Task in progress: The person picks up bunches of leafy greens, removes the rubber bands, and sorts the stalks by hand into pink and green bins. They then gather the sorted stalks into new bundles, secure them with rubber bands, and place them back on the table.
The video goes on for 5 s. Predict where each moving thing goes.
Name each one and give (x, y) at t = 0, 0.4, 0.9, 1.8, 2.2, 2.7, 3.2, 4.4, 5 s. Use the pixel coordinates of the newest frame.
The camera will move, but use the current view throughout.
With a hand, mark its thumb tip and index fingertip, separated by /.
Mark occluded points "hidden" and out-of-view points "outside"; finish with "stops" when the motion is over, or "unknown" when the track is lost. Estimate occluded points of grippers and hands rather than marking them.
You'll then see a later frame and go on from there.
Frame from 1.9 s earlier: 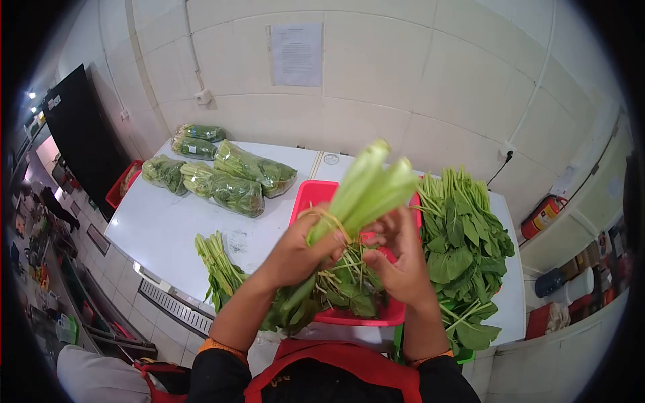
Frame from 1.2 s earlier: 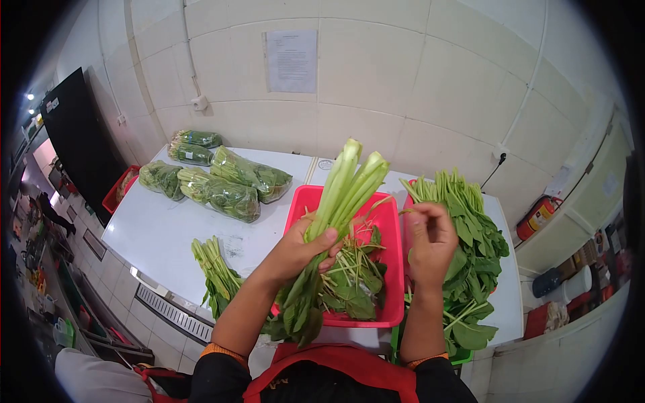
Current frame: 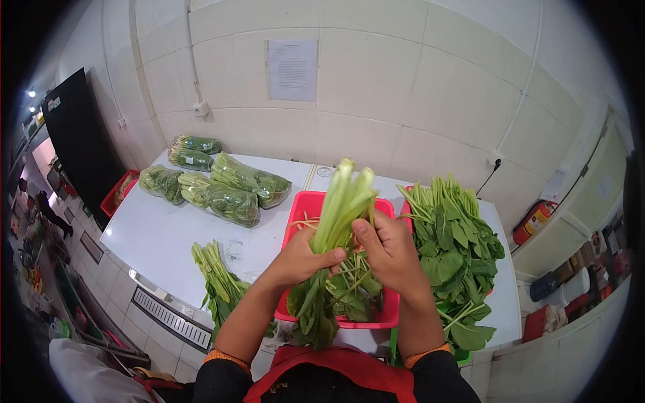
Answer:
bunch of leafy greens with thick pale stalks: (324, 245) (286, 243) (272, 247) (317, 242) (327, 241) (303, 247) (334, 225) (331, 243) (324, 241)
left hand: (348, 249)/(345, 245) (296, 234)/(298, 233) (255, 222)/(276, 229) (318, 222)/(333, 221) (285, 231)/(300, 199) (280, 233)/(309, 192) (280, 231)/(284, 224) (308, 219)/(323, 192) (309, 209)/(314, 198)
right hand: (358, 223)/(350, 219) (484, 152)/(477, 159) (384, 183)/(375, 196) (326, 213)/(329, 209) (404, 171)/(386, 172) (300, 229)/(305, 214) (376, 162)/(377, 165) (346, 200)/(325, 205) (326, 192)/(315, 191)

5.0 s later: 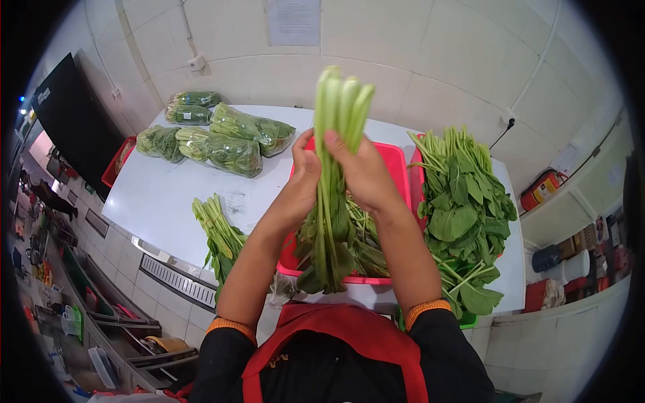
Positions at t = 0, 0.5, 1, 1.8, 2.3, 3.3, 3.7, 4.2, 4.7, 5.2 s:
bunch of leafy greens with thick pale stalks: (332, 186) (366, 153) (486, 133) (482, 178) (462, 187) (473, 188) stops
bunch of leafy greens with long pale stalks: (218, 240) (218, 240) (218, 240) (218, 240) (218, 240) (204, 227) (307, 219) (321, 215) (308, 209) (317, 222)
tan rubber band: hidden hidden hidden hidden hidden (186, 196) (313, 187) (338, 193) (396, 164) hidden
left hand: (314, 149)/(320, 139) (296, 168)/(331, 173) (300, 220)/(302, 192) (270, 388)/(318, 401) (228, 246)/(222, 243) (197, 218)/(212, 210) (294, 223)/(325, 215) (311, 207)/(337, 217) (317, 205)/(330, 198) (324, 215)/(341, 210)
right hand: (334, 128)/(321, 129) (439, 85)/(423, 85) (572, 87)/(552, 76) (478, 113)/(493, 112) (465, 157)/(472, 143) (537, 267)/(539, 256) (355, 214)/(350, 196) (361, 202)/(366, 198) (368, 204)/(383, 189) (340, 210)/(354, 186)

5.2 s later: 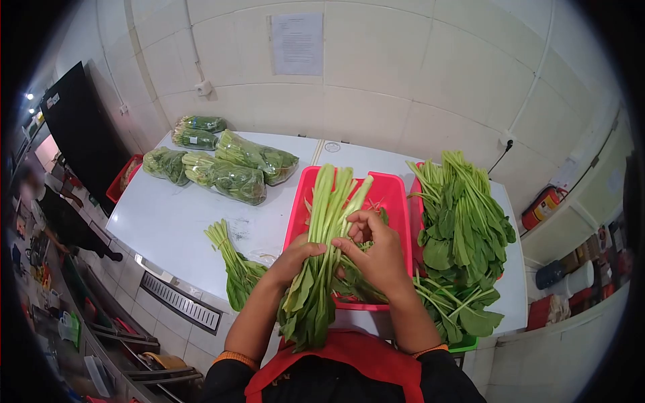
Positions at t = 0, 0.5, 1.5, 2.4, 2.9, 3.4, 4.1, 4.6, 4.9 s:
bunch of leafy greens with long pale stalks: (319, 252) (314, 243) (312, 253) (310, 251) (303, 249) (287, 247) (277, 248) (307, 253) (315, 250)
left hand: (324, 246)/(341, 240) (325, 241)/(332, 233) (327, 259)/(329, 229) (326, 262)/(327, 238) (315, 250)/(314, 226) (297, 238)/(288, 212) (279, 248)/(291, 232) (319, 259)/(328, 239) (328, 261)/(333, 237)
right hand: (340, 241)/(353, 219) (405, 210)/(411, 197) (421, 189)/(414, 194) (353, 204)/(349, 199) (379, 193)/(369, 195) (403, 191)/(394, 203) (449, 261)/(453, 255) (335, 250)/(336, 233) (338, 239)/(346, 233)

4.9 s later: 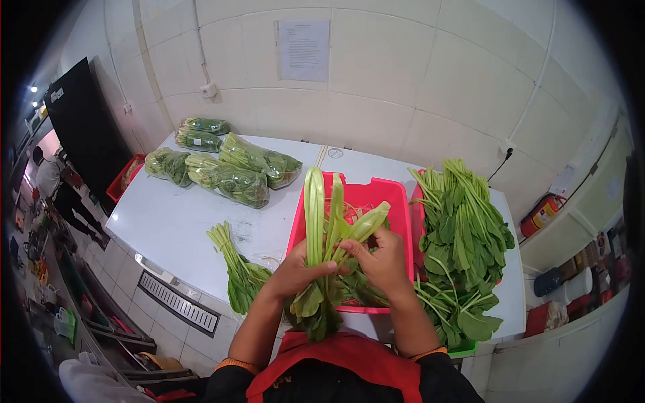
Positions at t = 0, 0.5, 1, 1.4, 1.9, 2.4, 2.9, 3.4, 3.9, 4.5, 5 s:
bunch of leafy greens with long pale stalks: (321, 252) (326, 251) (345, 254) (347, 252) (330, 250) (321, 249) (353, 252) (393, 242) (324, 239) (498, 198) (457, 222)
left hand: (334, 262)/(339, 240) (337, 250)/(340, 238) (349, 267)/(351, 250) (324, 233)/(328, 220) (296, 219)/(311, 203) (300, 225)/(301, 209) (323, 251)/(319, 238) (276, 254)/(273, 261) (319, 250)/(321, 256) (304, 283)/(308, 276) (235, 282)/(227, 279)
right hand: (345, 241)/(352, 236) (375, 221)/(370, 211) (359, 226)/(359, 218) (383, 217)/(377, 212) (328, 254)/(337, 229) (336, 257)/(334, 239) (353, 219)/(355, 214) (392, 182)/(394, 177) (340, 229)/(343, 200) (524, 103)/(514, 119) (451, 186)/(463, 183)

